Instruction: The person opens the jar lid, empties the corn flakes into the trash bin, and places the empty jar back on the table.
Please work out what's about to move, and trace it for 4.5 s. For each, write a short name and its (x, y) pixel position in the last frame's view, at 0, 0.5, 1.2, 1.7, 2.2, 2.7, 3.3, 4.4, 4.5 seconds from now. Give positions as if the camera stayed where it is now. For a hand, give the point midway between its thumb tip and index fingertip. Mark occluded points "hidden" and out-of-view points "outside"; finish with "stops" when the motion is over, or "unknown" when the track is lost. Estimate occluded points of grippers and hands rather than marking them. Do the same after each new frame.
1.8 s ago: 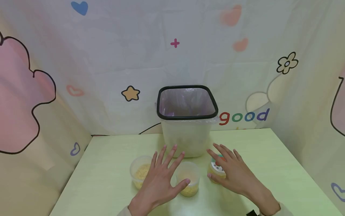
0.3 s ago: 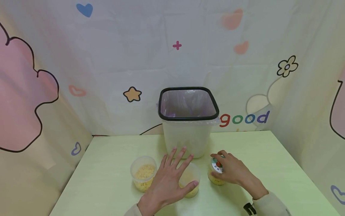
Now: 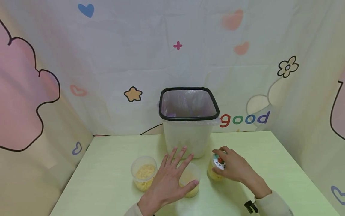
small clear jar of corn flakes: (216, 170) (216, 160) (208, 152) (199, 150) (189, 152) (184, 156) (181, 157) stops
round jar lid with strawberry label: (220, 161) (223, 153) (219, 147) (212, 146) (203, 149) (196, 151) (193, 153) (191, 151) (191, 151)
left hand: (195, 163) (196, 162) (193, 157) (192, 154) (193, 152) (191, 151) (189, 149) (186, 149) (186, 150)
right hand: (212, 157) (213, 149) (208, 143) (201, 142) (193, 144) (186, 147) (182, 149) (186, 142) (185, 143)

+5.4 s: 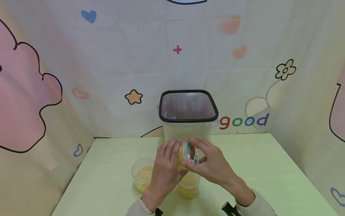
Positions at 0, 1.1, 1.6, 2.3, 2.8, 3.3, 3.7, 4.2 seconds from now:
right hand: (184, 149) (186, 159) (187, 144) (185, 153) (186, 159) (185, 147) (185, 147) (184, 156)

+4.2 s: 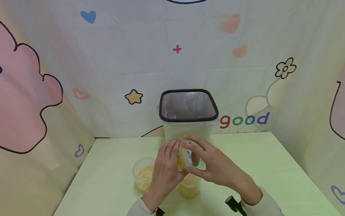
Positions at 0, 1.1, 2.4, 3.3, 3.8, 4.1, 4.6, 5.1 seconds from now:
right hand: (185, 155) (186, 143) (187, 154) (186, 145) (187, 155) (187, 156) (187, 142) (186, 146)

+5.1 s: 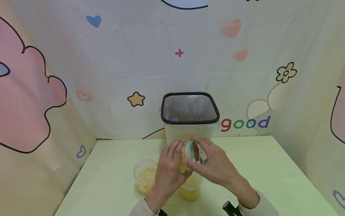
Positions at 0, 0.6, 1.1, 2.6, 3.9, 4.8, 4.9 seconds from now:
small clear jar of corn flakes: (183, 158) (183, 157) (183, 154) (176, 154) (172, 155) (169, 155) (168, 155)
round jar lid with strawberry label: (196, 154) (196, 154) (202, 151) (230, 160) (231, 170) (231, 176) (232, 176)
left hand: (188, 153) (187, 152) (184, 150) (177, 149) (174, 150) (171, 150) (170, 150)
right hand: (187, 147) (187, 152) (194, 149) (219, 156) (222, 166) (222, 171) (222, 170)

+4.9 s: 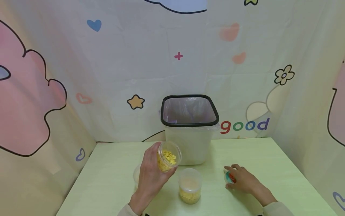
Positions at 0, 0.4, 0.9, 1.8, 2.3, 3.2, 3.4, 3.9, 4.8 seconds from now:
small clear jar of corn flakes: (168, 157) (162, 154) (162, 154) (162, 147) (161, 140) (161, 125) (161, 121) (161, 115) (163, 107)
left hand: (170, 152) (165, 150) (164, 149) (163, 143) (163, 137) (163, 123) (163, 119) (162, 113) (165, 106)
right hand: (222, 172) (220, 166) (214, 160) (214, 150) (212, 141) (211, 124) (210, 119) (209, 110) (211, 105)

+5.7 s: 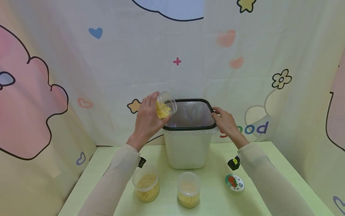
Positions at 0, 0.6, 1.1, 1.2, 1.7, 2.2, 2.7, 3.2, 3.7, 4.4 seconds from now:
small clear jar of corn flakes: (165, 106) (164, 101) (167, 98) (168, 98) (169, 98) (171, 100) (172, 100) (171, 101) (172, 102) (175, 104)
left hand: (166, 105) (166, 101) (169, 98) (170, 98) (171, 98) (173, 100) (174, 100) (174, 100) (175, 99) (177, 99)

